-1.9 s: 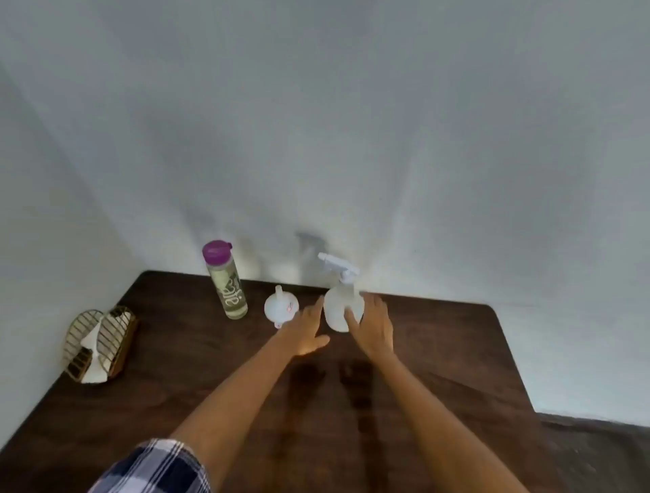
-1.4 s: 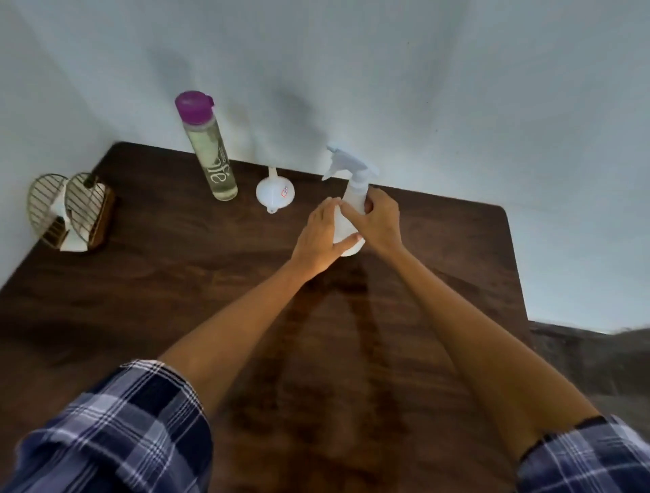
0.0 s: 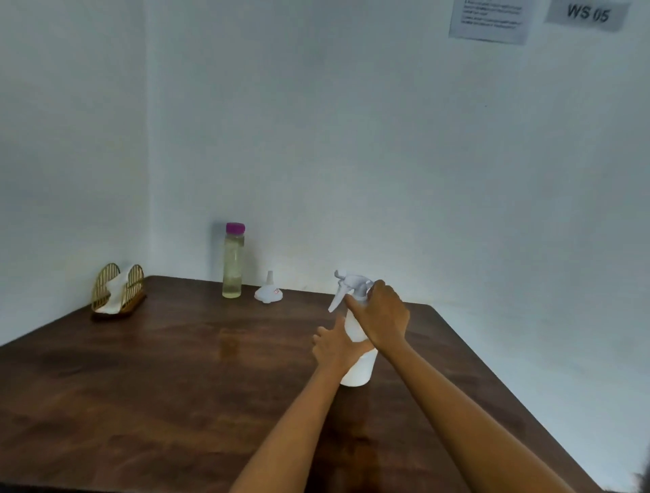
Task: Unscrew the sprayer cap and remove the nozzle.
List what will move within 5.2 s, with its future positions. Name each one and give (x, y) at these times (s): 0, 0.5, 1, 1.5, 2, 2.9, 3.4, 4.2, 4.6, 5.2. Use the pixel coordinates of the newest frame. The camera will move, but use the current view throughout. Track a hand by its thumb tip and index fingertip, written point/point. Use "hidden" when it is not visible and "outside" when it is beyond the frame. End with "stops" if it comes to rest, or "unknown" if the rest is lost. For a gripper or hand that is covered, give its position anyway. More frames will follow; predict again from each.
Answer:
white trigger spray nozzle with tube: (352, 286) (351, 284) (369, 290) (360, 277) (350, 284) (361, 287) (361, 289) (356, 282) (352, 284) (385, 275)
left hand: (375, 338)/(342, 314) (374, 330)/(344, 314) (378, 331)/(348, 311) (373, 323)/(349, 311) stops
right hand: (345, 289)/(368, 292) (347, 284)/(357, 289) (353, 285)/(368, 284) (366, 262)/(358, 269) (371, 284)/(362, 283) (352, 301)/(363, 301) (367, 298)/(370, 293) (351, 276)/(359, 268) (363, 251)/(356, 263) (371, 269)/(382, 277)

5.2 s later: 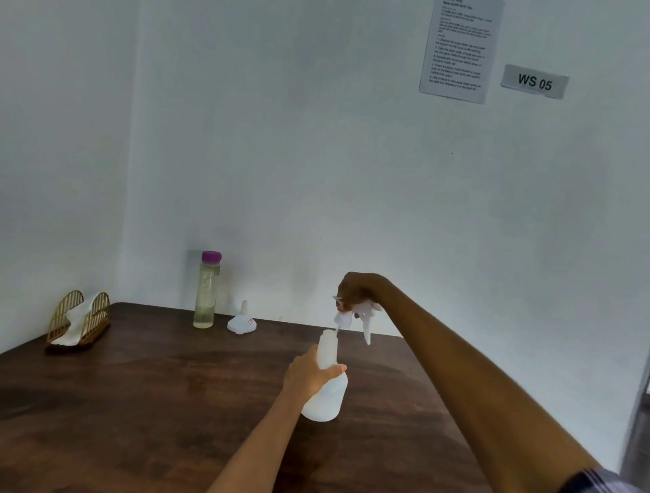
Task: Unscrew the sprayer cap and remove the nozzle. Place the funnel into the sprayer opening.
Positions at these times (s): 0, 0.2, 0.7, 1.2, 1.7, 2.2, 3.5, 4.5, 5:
white trigger spray nozzle with tube: (356, 310) (374, 304) (445, 263) (473, 317) (456, 320) (443, 330) (438, 458) (424, 442) (424, 442)
left hand: (344, 362)/(321, 347) (343, 360)/(320, 346) (344, 362)/(322, 346) (342, 361)/(320, 347) (342, 362)/(320, 348) (342, 361)/(320, 348) (341, 363)/(319, 352) (156, 347)/(149, 343) (160, 340)/(150, 343)
right hand: (343, 305)/(354, 312) (349, 289)/(354, 292) (419, 267)/(429, 274) (443, 306)/(449, 316) (434, 305)/(435, 317) (422, 317)/(433, 326) (414, 427)/(415, 406) (219, 323)/(244, 319) (223, 322)/(250, 312)

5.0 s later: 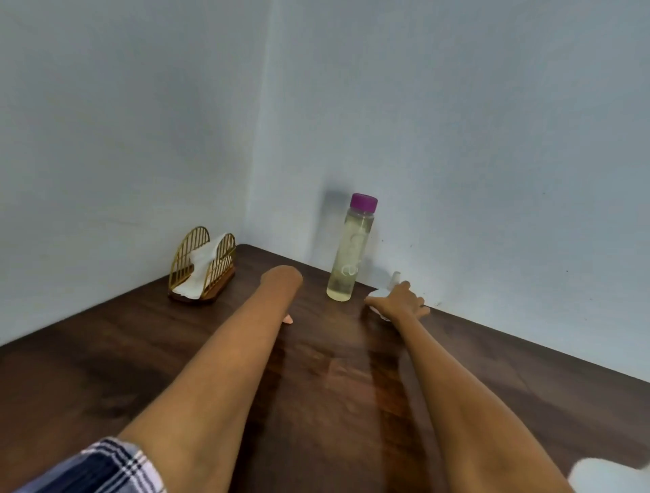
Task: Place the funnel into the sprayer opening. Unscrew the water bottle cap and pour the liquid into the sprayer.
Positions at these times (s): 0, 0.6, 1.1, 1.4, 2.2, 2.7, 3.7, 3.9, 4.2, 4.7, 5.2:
white plastic funnel: (384, 299) (401, 341) (470, 411) (521, 363) outside outside outside stops
clear water bottle with lettering: (349, 255) (349, 255) (349, 255) (349, 255) (349, 255) (349, 255) (349, 255) (349, 255) (349, 255) (350, 258) (376, 319)
purple bottle cap: (364, 203) (364, 203) (364, 203) (364, 203) (364, 203) (364, 203) (364, 203) (364, 203) (364, 203) (367, 206) (399, 242)
left hand: (290, 311)/(277, 310) (355, 312)/(350, 315) (456, 416)/(455, 411) (495, 337)/(469, 317) outside outside (406, 352)/(388, 348) (277, 367)/(264, 364) (265, 334)/(240, 322) (277, 306)/(265, 292) (273, 361)/(274, 320)
right hand: (366, 298)/(401, 290) (414, 298)/(402, 332) (538, 361)/(508, 411) (582, 329)/(577, 321) outside outside outside/(638, 206) (376, 287)/(389, 270) (332, 280)/(360, 273) (330, 264)/(360, 256) (344, 333)/(383, 317)

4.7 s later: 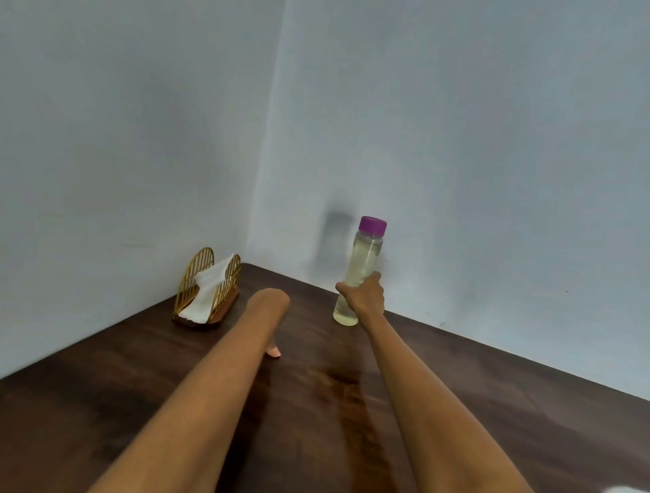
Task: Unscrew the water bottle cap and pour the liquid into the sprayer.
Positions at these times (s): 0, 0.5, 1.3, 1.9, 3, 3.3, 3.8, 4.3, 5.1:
clear water bottle with lettering: (356, 278) (392, 344) (455, 461) (457, 475) outside outside (463, 492) (466, 487) (455, 479)
purple bottle cap: (373, 227) (418, 267) (518, 345) hidden hidden (612, 403) outside (630, 408) outside
left hand: (285, 329)/(271, 314) (288, 390)/(287, 345) outside (468, 375)/(433, 350) (551, 427)/(480, 396) (543, 420)/(469, 388) (537, 419)/(467, 389) (529, 413)/(471, 391) (515, 401)/(455, 378)
right hand: (336, 285)/(365, 276) (361, 359)/(397, 340) outside/(459, 436) (471, 293)/(462, 324) (479, 316)/(470, 306) (526, 346)/(473, 333) (500, 325)/(567, 339) (520, 339)/(526, 342) (527, 344)/(491, 308)

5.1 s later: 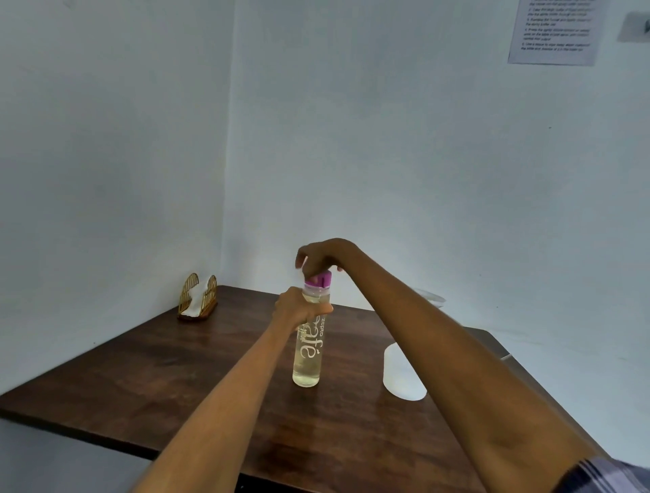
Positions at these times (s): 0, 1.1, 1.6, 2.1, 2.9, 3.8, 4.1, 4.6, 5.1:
white plastic spray bottle: (401, 369) (401, 369) (401, 369) (401, 369) (401, 369) (401, 369) (409, 366) (368, 365) (354, 364)
white plastic funnel: (432, 299) (432, 299) (432, 299) (432, 299) (432, 299) (432, 299) (424, 301) (377, 299) (365, 297)
clear water bottle with lettering: (310, 338) (311, 332) (309, 328) (308, 327) (310, 329) (415, 353) (477, 322) (447, 310) (425, 313)
purple bottle cap: (319, 278) (348, 263) (523, 371) (546, 404) (529, 405) stops
left hand: (330, 304)/(314, 304) (331, 306)/(320, 305) (329, 336)/(306, 324) (325, 335)/(303, 325) (330, 337)/(302, 323) (372, 359)/(364, 349) (429, 338)/(400, 313) (387, 330)/(378, 324) (335, 274)/(337, 315)
right hand: (310, 274)/(312, 268) (340, 275)/(337, 253) (516, 388)/(517, 370) (550, 409)/(556, 390) (464, 343)/(469, 346) (395, 340)/(403, 336) (456, 313)/(461, 308) (429, 303)/(435, 298) (405, 309)/(412, 302)

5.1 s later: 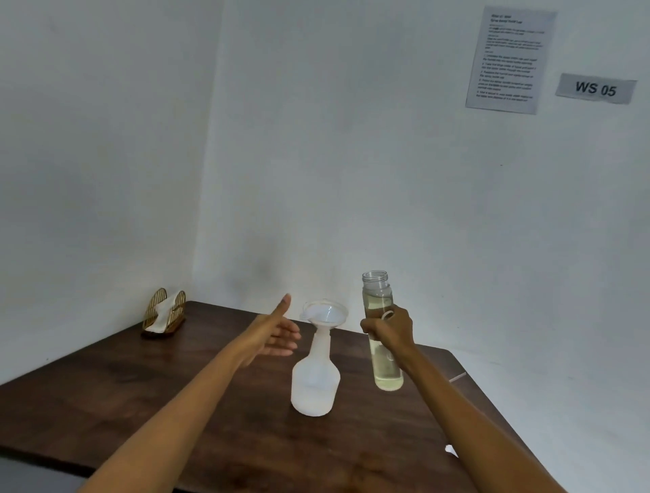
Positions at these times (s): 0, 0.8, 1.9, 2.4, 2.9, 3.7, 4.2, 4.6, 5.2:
clear water bottle with lettering: (382, 331) (380, 330) (381, 326) (383, 325) (388, 327) (391, 326) stops
left hand: (296, 293)/(300, 332) (302, 313)/(306, 319) (302, 309)/(307, 319) stops
right hand: (364, 328)/(370, 321) (359, 335)/(369, 324) (364, 338)/(373, 324) (368, 337)/(375, 327) (372, 341)/(379, 328) (376, 340)/(381, 327) stops

